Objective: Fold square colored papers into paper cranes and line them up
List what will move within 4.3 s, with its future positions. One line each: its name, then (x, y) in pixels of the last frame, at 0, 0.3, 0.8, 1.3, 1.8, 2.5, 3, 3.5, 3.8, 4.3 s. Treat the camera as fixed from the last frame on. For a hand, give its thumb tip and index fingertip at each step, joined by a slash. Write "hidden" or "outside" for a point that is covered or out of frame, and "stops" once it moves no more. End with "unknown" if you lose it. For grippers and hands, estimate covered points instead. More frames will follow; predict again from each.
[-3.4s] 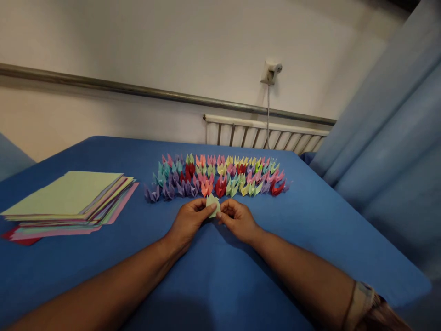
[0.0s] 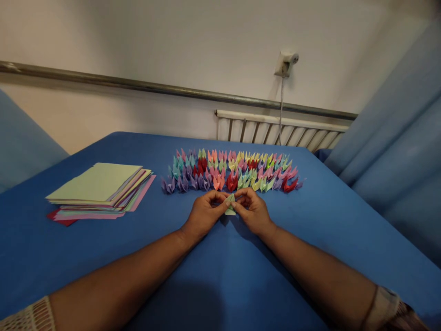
light green paper crane: (230, 204) (230, 202) (229, 205) (229, 206) (229, 207) (229, 207) (230, 206) (224, 206) (224, 210) (225, 217)
left hand: (233, 202)/(228, 205) (232, 203)/(227, 203) (230, 207)/(224, 201) (229, 206)/(227, 206) (226, 207)/(223, 207) (221, 211)/(220, 212) (228, 202)/(225, 205) (220, 189)/(223, 191) (224, 196)/(229, 194) (227, 208)/(225, 211)
right hand: (232, 204)/(235, 198) (232, 204)/(235, 200) (231, 207)/(235, 202) (231, 207)/(232, 207) (235, 208)/(235, 208) (238, 210)/(238, 212) (233, 208)/(233, 206) (230, 209)/(232, 205) (232, 208)/(231, 210) (230, 212)/(231, 215)

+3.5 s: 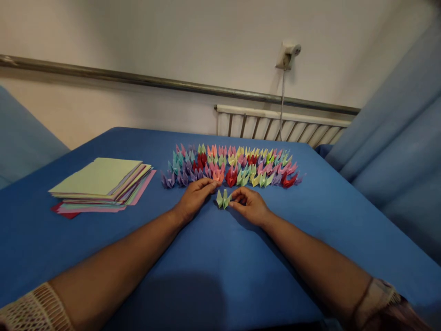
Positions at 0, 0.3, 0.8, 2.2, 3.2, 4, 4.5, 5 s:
light green paper crane: (223, 200) (223, 205) (223, 211) (160, 160) (169, 153) stops
pale yellow-green paper sheet: (99, 177) (99, 177) (99, 177) (99, 177) (99, 177) (99, 177) (83, 181) (87, 180)
left hand: (218, 184)/(222, 186) (223, 191)/(228, 189) (226, 202)/(223, 206) (158, 160)/(157, 160) (168, 152)/(167, 152) (143, 189)/(130, 178) (129, 184)/(117, 188) unknown
right hand: (229, 204)/(231, 199) (230, 202)/(230, 204) (229, 207)/(230, 209) (226, 216)/(224, 210) stops

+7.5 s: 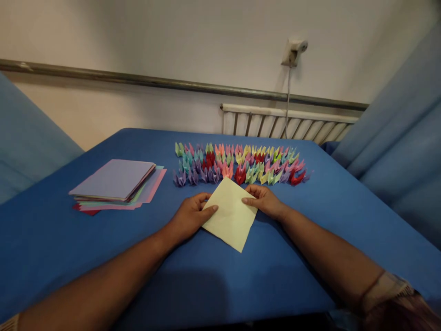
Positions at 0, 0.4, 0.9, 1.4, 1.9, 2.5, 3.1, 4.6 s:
pale yellow-green paper sheet: (230, 212) (232, 207) (234, 227) (233, 210) (233, 210) (231, 211) (229, 212) (225, 206)
left hand: (224, 208)/(221, 202) (218, 207)/(215, 208) (215, 222)/(218, 226) (220, 222)/(220, 221) (218, 222)/(205, 226) (214, 221)/(204, 225) (219, 223)/(210, 220) (220, 215)/(217, 195)
right hand: (242, 201)/(246, 199) (247, 197)/(250, 195) (251, 232)/(241, 223) (249, 216)/(251, 216) (251, 215)/(260, 219) (255, 215)/(261, 217) (238, 216)/(247, 204) (232, 205)/(234, 204)

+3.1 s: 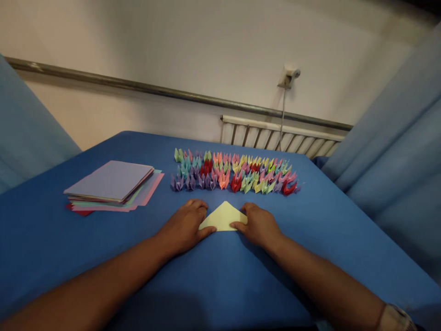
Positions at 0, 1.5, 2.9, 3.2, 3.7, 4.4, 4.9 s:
pale yellow-green paper sheet: (225, 218) (222, 213) (225, 221) (224, 226) (215, 239) (213, 238) (217, 237)
left hand: (215, 228)/(205, 226) (215, 221)/(214, 201) (213, 223)/(211, 225) (209, 224)/(208, 227) (199, 236)/(200, 235) (199, 236)/(201, 235) (201, 233)/(203, 233)
right hand: (233, 223)/(242, 211) (228, 211)/(230, 210) (226, 222)/(226, 214) (233, 205)/(225, 208) (209, 202)/(207, 191) (212, 202)/(210, 190) (216, 198)/(213, 200)

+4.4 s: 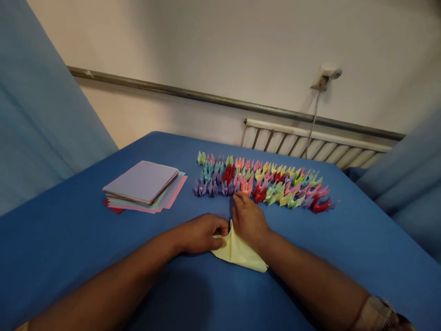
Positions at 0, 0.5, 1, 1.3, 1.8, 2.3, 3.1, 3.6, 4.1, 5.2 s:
pale yellow-green paper sheet: (236, 249) (240, 249) (245, 227) (247, 219) (248, 206) (256, 203) (251, 218) (255, 214) (248, 202) (256, 210)
left hand: (222, 246)/(224, 245) (225, 243)/(226, 243) (234, 227)/(231, 225) (237, 223)/(231, 216) (233, 213)/(228, 200) (224, 210)/(230, 209) (233, 211)/(230, 207) (230, 216)/(235, 203) (228, 203)/(226, 207) (236, 218)/(231, 208)
right hand: (235, 208)/(232, 195) (239, 205)/(235, 206) (249, 231)/(249, 222) (253, 222)/(256, 223) (257, 221)/(257, 213) (279, 213)/(265, 201) (266, 216)/(264, 217) (271, 214)/(265, 209) (272, 216)/(265, 196) (274, 222)/(276, 225)

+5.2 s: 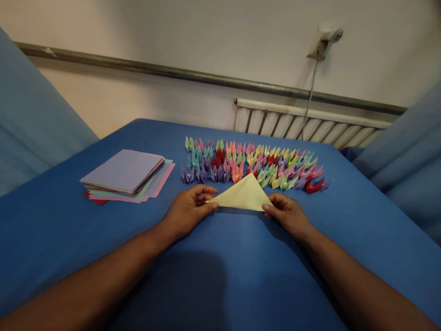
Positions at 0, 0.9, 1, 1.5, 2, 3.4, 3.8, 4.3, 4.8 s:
pale yellow-green paper sheet: (244, 195) (247, 194) (247, 194) (247, 194) (236, 212) (247, 213) (248, 210) stops
left hand: (221, 204)/(217, 195) (222, 205)/(218, 209) (222, 204)/(218, 210) (221, 203)/(217, 209) (226, 212)/(220, 220) (234, 226)/(229, 224) (231, 217)/(224, 227) (229, 212)/(221, 221) (227, 211)/(218, 223)
right hand: (262, 206)/(266, 209) (264, 205)/(268, 209) (264, 205)/(268, 208) (264, 205)/(268, 208) (255, 223)/(257, 225) (256, 212)/(258, 217) (259, 209)/(259, 214) stops

